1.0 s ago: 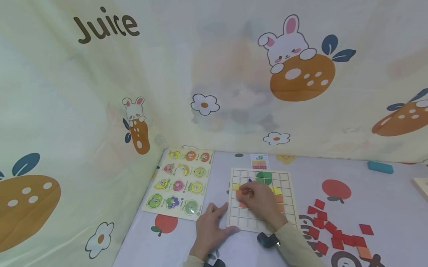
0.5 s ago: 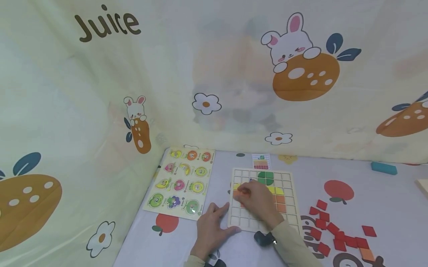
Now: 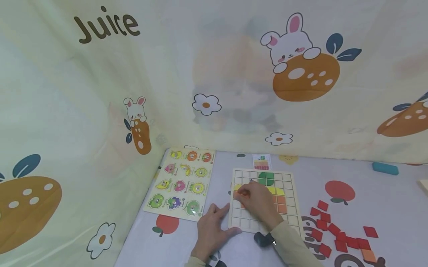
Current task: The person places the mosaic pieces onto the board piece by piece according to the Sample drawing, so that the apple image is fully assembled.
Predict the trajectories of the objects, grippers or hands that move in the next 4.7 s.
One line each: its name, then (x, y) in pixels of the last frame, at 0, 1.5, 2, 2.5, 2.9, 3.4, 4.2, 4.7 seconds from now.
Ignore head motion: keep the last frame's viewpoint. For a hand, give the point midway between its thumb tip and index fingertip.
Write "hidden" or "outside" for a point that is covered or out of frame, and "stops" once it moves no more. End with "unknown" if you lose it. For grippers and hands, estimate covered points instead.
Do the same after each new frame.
orange square tile: (369, 256) hidden hidden hidden (331, 224) (267, 202) (238, 202) (237, 203)

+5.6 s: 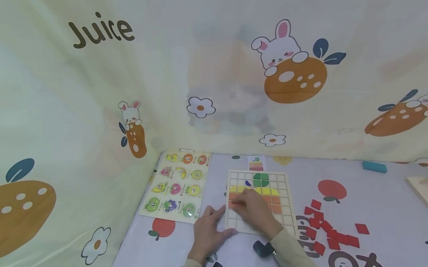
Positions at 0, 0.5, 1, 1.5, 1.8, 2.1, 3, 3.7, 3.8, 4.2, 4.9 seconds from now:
red square tile: (316, 205) (316, 205) (316, 204) (320, 198) (309, 191) (277, 195) (232, 215) stops
right hand: (238, 202) (279, 196) (318, 201) (322, 195) (313, 187) (282, 192) (238, 212) (238, 210) (238, 209) (238, 210) (310, 208)

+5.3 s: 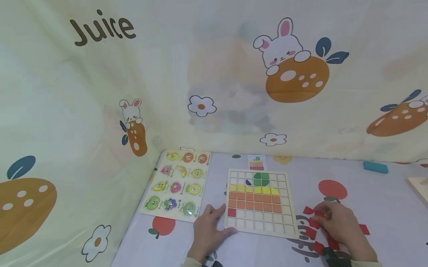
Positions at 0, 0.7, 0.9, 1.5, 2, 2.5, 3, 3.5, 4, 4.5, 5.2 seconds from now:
red square tile: (319, 214) (319, 206) (307, 203) (255, 207) (242, 213) stops
red square tile: (314, 223) (314, 223) (314, 223) (314, 223) (314, 223) (314, 223) (314, 223) (313, 222) (312, 221) (307, 214) (262, 211)
right hand: (317, 213) (318, 201) (308, 199) (260, 206) (249, 211) (247, 211) (275, 205) (312, 218) (311, 219) (308, 209) (267, 208)

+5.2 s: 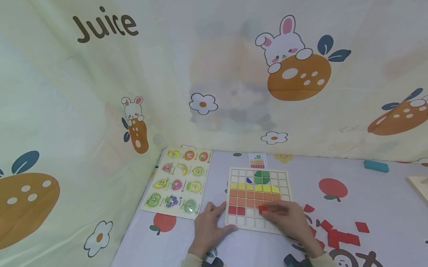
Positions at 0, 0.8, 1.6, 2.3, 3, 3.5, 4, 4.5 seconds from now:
red square tile: (263, 209) (251, 212) stops
red square tile: (312, 231) (312, 231) (311, 230) (310, 229) (305, 213) (274, 208) (260, 214) (259, 213)
right hand: (268, 206) (258, 208) (270, 204) (306, 225) (304, 209) (277, 206) (265, 210) (265, 209)

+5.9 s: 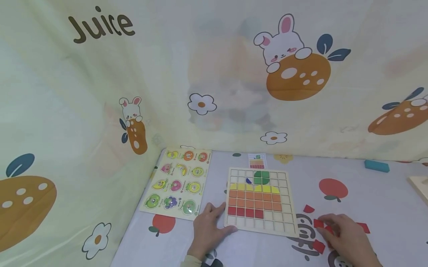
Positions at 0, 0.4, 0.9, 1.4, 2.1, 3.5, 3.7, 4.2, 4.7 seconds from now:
red square tile: (319, 223) (314, 221) (284, 211) (268, 216) stops
red square tile: (319, 247) (319, 247) (319, 247) (319, 247) (319, 247) (319, 240) (320, 240) (307, 217) (283, 213)
right hand: (321, 224) (316, 215) (287, 209) (272, 213) (273, 212) (314, 238) (315, 239) (306, 215) (287, 208)

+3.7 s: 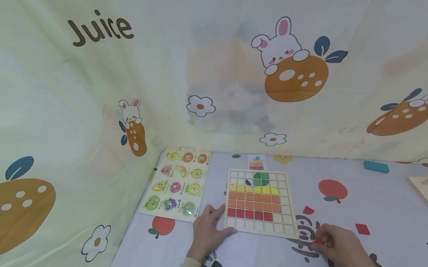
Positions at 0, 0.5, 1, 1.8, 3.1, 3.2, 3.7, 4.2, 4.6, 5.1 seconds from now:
red square tile: (320, 241) (307, 218) (282, 215) (278, 217) stops
red quarter-circle tile: (328, 231) (328, 231) (328, 231) (328, 231) (328, 231) (328, 231) (316, 220) (313, 219) stops
red square tile: (333, 245) (333, 245) (333, 245) (333, 245) (333, 245) (333, 245) (323, 232) (323, 229) (321, 226) hidden
right hand: (315, 240) (306, 216) (286, 210) (282, 212) (330, 227) (330, 228) (322, 218) (327, 223) (325, 226) (314, 210)

